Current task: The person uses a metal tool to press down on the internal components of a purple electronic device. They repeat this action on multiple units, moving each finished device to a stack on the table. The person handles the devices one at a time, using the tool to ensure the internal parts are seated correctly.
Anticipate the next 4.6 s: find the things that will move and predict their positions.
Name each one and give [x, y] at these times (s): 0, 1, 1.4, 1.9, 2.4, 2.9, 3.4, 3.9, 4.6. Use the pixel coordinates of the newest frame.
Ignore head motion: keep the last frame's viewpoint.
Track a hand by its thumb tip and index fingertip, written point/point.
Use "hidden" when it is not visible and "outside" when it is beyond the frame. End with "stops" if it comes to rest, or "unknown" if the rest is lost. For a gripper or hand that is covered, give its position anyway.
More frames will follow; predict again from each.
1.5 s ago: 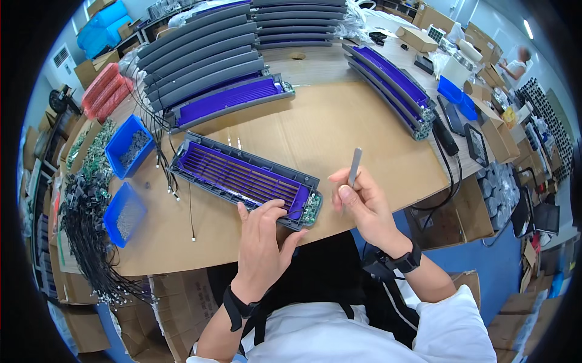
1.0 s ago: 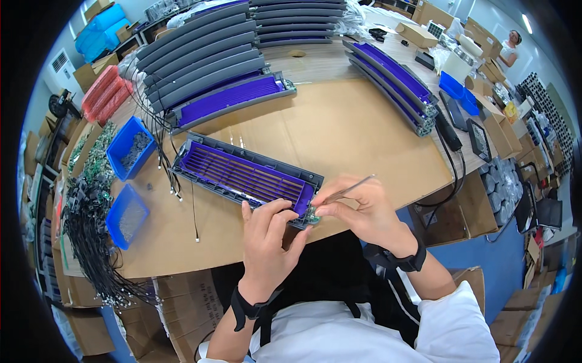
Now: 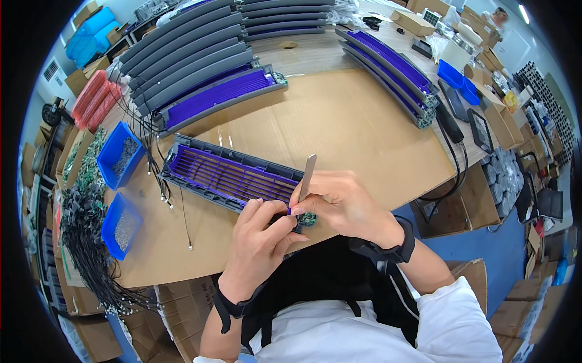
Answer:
metal tweezers: [306, 181] [298, 198] [285, 170] [372, 174] [373, 99] [370, 82] [326, 77] [249, 126] [238, 206]
purple and gray device: [238, 181] [236, 180] [235, 181] [316, 152] [358, 85] [361, 72] stops
purple and gray device: [220, 99] [220, 99] [220, 99] [220, 99] [220, 99] [220, 99] [220, 99] [232, 114] [258, 174]
left hand: [303, 234]/[293, 222] [305, 233]/[295, 220] [303, 239]/[292, 225] [280, 260]/[279, 250] [274, 236]/[274, 228] [276, 236]/[276, 230] [286, 237]/[284, 234] [281, 249]/[279, 246] [228, 240]/[210, 211]
right hand: [301, 206]/[296, 202] [311, 210]/[311, 205] [296, 185]/[297, 173] [382, 184]/[378, 160] [390, 100]/[390, 98] [386, 86]/[384, 88] [345, 85]/[348, 89] [267, 115]/[257, 112] [246, 226]/[259, 214]

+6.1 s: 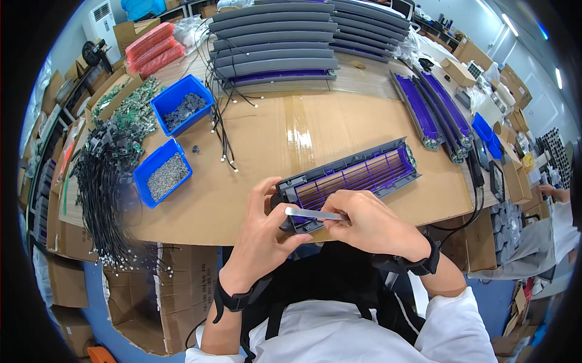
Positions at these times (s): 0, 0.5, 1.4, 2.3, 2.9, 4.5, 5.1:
metal tweezers: [316, 214] [309, 230] [304, 231] [308, 232] [310, 246] [311, 235] [336, 226]
purple and gray device: [347, 184] [347, 184] [346, 183] [346, 180] [344, 184] [328, 195] [329, 192]
left hand: [306, 238]/[297, 212] [305, 238]/[297, 208] [306, 238]/[300, 219] [305, 238]/[302, 223] [300, 244]/[302, 228] [252, 227]/[267, 215] [293, 227]/[311, 215]
right hand: [331, 226]/[329, 218] [327, 233]/[328, 222] [327, 228]/[326, 220] [330, 222]/[316, 218] [329, 230]/[329, 224] [333, 220]/[329, 216] [359, 213]/[342, 208]

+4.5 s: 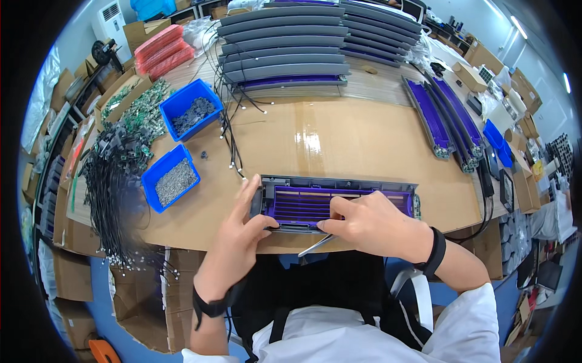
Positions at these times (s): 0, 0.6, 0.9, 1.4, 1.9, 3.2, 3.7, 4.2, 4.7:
metal tweezers: [316, 245] [342, 237] [363, 243] [342, 236] [357, 235] [384, 201] [384, 201] [372, 213] [376, 214]
purple and gray device: [335, 206] [336, 203] [333, 203] [321, 190] [321, 187] [309, 179] stops
left hand: [258, 235]/[273, 224] [299, 236]/[318, 225] [293, 234]/[313, 223] [319, 227]/[331, 215] [325, 229]/[343, 217] [357, 239]/[352, 228] [355, 240]/[351, 231] [359, 240]/[354, 229] [358, 240]/[356, 229]
right hand: [340, 230]/[336, 226] [366, 224]/[349, 218] [381, 233]/[366, 227] [363, 225]/[361, 221] [379, 222]/[379, 220] [379, 225]/[377, 227] [370, 223]/[371, 221] [371, 220]/[369, 212] [374, 220]/[371, 213]

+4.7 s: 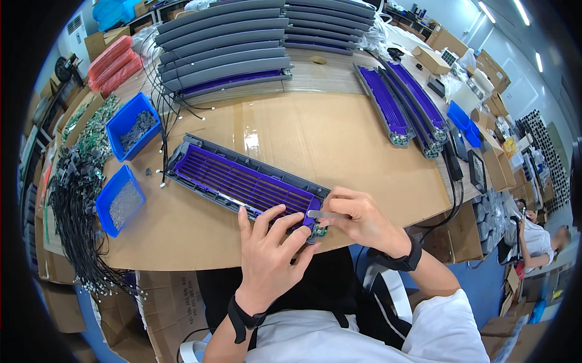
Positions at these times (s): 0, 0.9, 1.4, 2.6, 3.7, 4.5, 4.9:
metal tweezers: [327, 215] hidden hidden [377, 231] [343, 193] [286, 229] [300, 207]
purple and gray device: [247, 186] [255, 184] [255, 185] [254, 187] [256, 185] [253, 182] [285, 194]
left hand: [312, 245]/[306, 234] [310, 245]/[312, 233] [312, 252]/[311, 239] [307, 243]/[300, 232] [311, 244]/[303, 235] [308, 244]/[304, 227] [314, 276]/[318, 251]
right hand: [327, 222]/[321, 214] [351, 239]/[331, 214] [352, 251]/[321, 220] [344, 234]/[341, 226] [322, 215]/[326, 214] [312, 227]/[315, 221] [316, 212]/[320, 193]

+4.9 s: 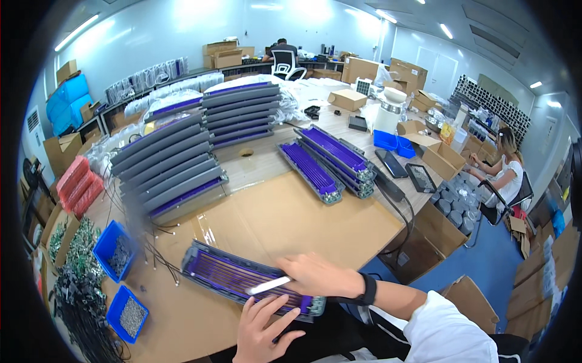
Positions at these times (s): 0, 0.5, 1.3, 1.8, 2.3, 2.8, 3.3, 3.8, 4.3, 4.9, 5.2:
metal tweezers: [270, 285] [318, 169] [177, 155] [176, 154] [180, 161] [181, 161] [202, 151] [249, 231] [234, 213] [302, 289] [294, 291]
purple and gray device: [250, 281] [314, 168] stops
purple and gray device: [156, 136] [156, 136] [145, 140] [150, 141] [155, 139] [156, 139] [168, 114] [210, 205] [207, 192] [275, 257] [277, 266]
small stack of purple and gray devices: [162, 152] [162, 152] [150, 155] [157, 155] [162, 152] [163, 153] [173, 137] [223, 226] [213, 204] stops
left hand: [302, 331]/[295, 312] [274, 312]/[273, 301] [286, 311]/[281, 303] [293, 311]/[286, 303] [292, 311]/[285, 302] [293, 311]/[286, 302] [291, 309]/[282, 302] [286, 305]/[281, 303] [280, 304]/[277, 301] [210, 329]/[189, 315] [225, 336]/[218, 328]
right hand: [284, 284]/[281, 268] [333, 172]/[336, 167] [194, 145]/[181, 140] [186, 152]/[178, 135] [187, 149]/[179, 141] [189, 152]/[180, 139] [206, 142]/[205, 123] [248, 220]/[247, 206] [245, 204]/[241, 196] [310, 268]/[297, 265] [306, 277]/[304, 275]

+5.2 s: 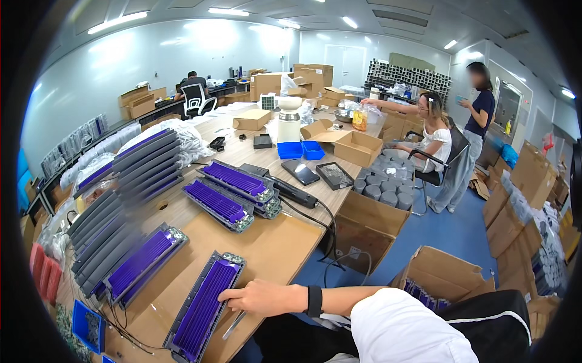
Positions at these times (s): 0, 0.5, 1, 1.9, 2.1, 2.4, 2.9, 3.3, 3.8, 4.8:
metal tweezers: [235, 324] [216, 354] outside outside outside [203, 359] [201, 353] [202, 355] outside outside
purple and gray device: [206, 306] [207, 304] [208, 309] [203, 308] [202, 316] [198, 321] [199, 320] stops
left hand: outside outside outside outside outside outside outside/[196, 353] outside/[204, 358] outside outside
right hand: [240, 309]/[237, 307] outside/[193, 361] outside [207, 360]/[197, 352] [214, 356]/[204, 350] [216, 355]/[207, 351] [210, 351]/[207, 346] [210, 353]/[210, 347] [219, 347]/[212, 346] [223, 350]/[215, 351]

